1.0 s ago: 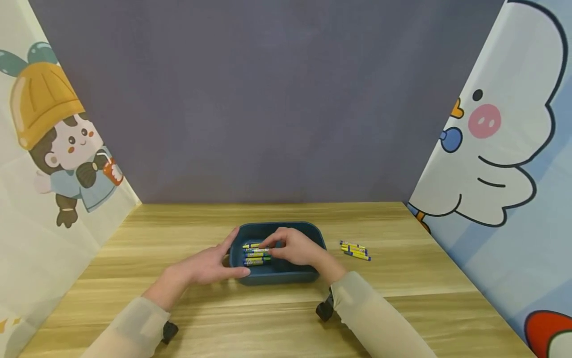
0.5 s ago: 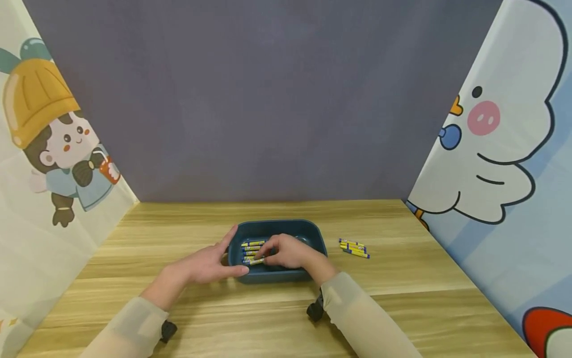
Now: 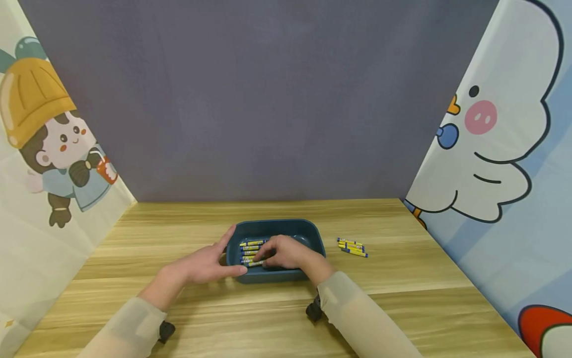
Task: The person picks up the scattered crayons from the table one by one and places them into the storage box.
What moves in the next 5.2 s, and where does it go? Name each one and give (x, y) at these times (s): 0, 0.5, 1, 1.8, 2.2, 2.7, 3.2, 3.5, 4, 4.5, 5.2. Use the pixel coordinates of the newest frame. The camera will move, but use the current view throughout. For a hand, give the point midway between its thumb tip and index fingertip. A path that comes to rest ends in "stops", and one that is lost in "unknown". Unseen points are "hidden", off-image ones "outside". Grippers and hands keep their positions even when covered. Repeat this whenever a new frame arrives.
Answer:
yellow-wrapped purple crayon: (347, 241) (347, 241) (347, 241) (347, 241) (347, 241) (348, 240) (349, 239) (349, 238) (346, 232) (314, 217) (255, 239)
right hand: (259, 266) (259, 266) (279, 239) (355, 243) (357, 244) (356, 244) (358, 240) (357, 238) (355, 236) (324, 220) (264, 240)

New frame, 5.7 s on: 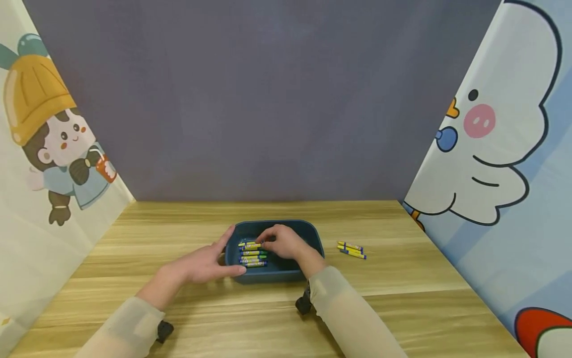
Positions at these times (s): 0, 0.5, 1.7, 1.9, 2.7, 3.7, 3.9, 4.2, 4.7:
yellow-wrapped orange-yellow crayon: (351, 246) (351, 246) (351, 246) (351, 246) (351, 246) (355, 242) (355, 243) (341, 227) (298, 218)
right hand: (260, 246) (261, 250) (262, 238) (269, 231) (354, 237) (367, 245) (366, 246) (351, 232) (308, 221)

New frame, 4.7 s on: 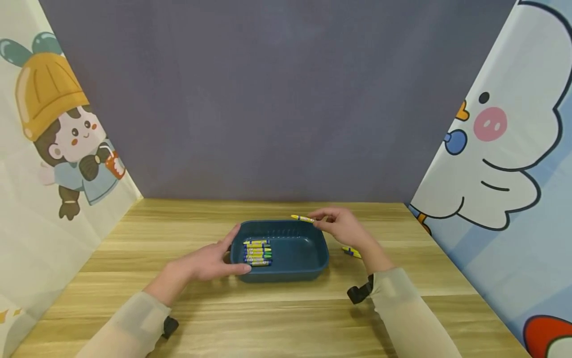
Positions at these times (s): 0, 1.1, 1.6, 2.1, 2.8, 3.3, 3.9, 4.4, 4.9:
yellow-wrapped orange-yellow crayon: (304, 219) (260, 245) stops
right hand: (313, 222) (267, 246) (265, 248) (265, 249) (271, 233) (328, 235) (363, 250) (365, 249) (368, 250)

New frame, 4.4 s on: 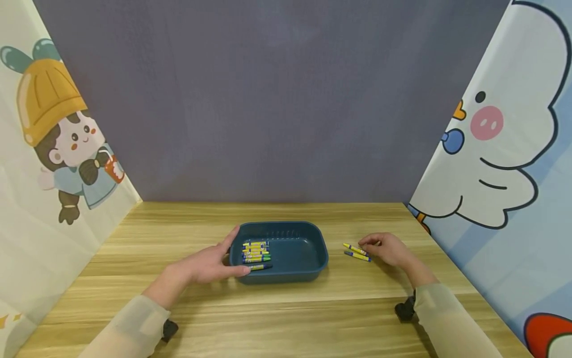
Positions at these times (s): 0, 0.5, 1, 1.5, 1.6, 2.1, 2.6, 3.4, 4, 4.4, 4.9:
yellow-wrapped yellow crayon: (355, 249) (356, 247) (352, 239) (316, 226) (308, 226) (264, 242) (258, 258) (256, 264) stops
right hand: (364, 249) (367, 250) (361, 241) (326, 229) (317, 229) (273, 243) (264, 258) (266, 263) (284, 241) (336, 243) (364, 259)

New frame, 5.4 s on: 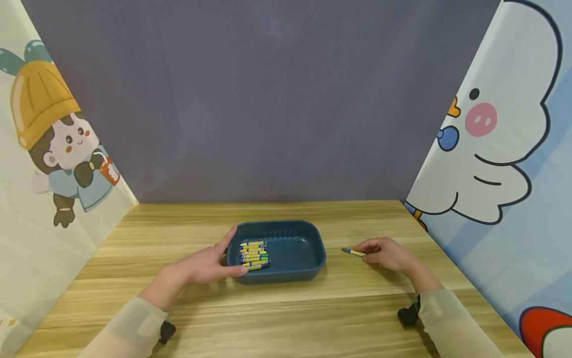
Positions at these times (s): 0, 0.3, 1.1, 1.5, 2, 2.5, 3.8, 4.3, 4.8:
yellow-wrapped blue-gray crayon: (354, 252) (354, 251) (316, 225) (284, 227) (260, 233) (254, 244) (254, 249) stops
right hand: (362, 257) (362, 255) (325, 228) (291, 227) (266, 233) (259, 246) (264, 248) stops

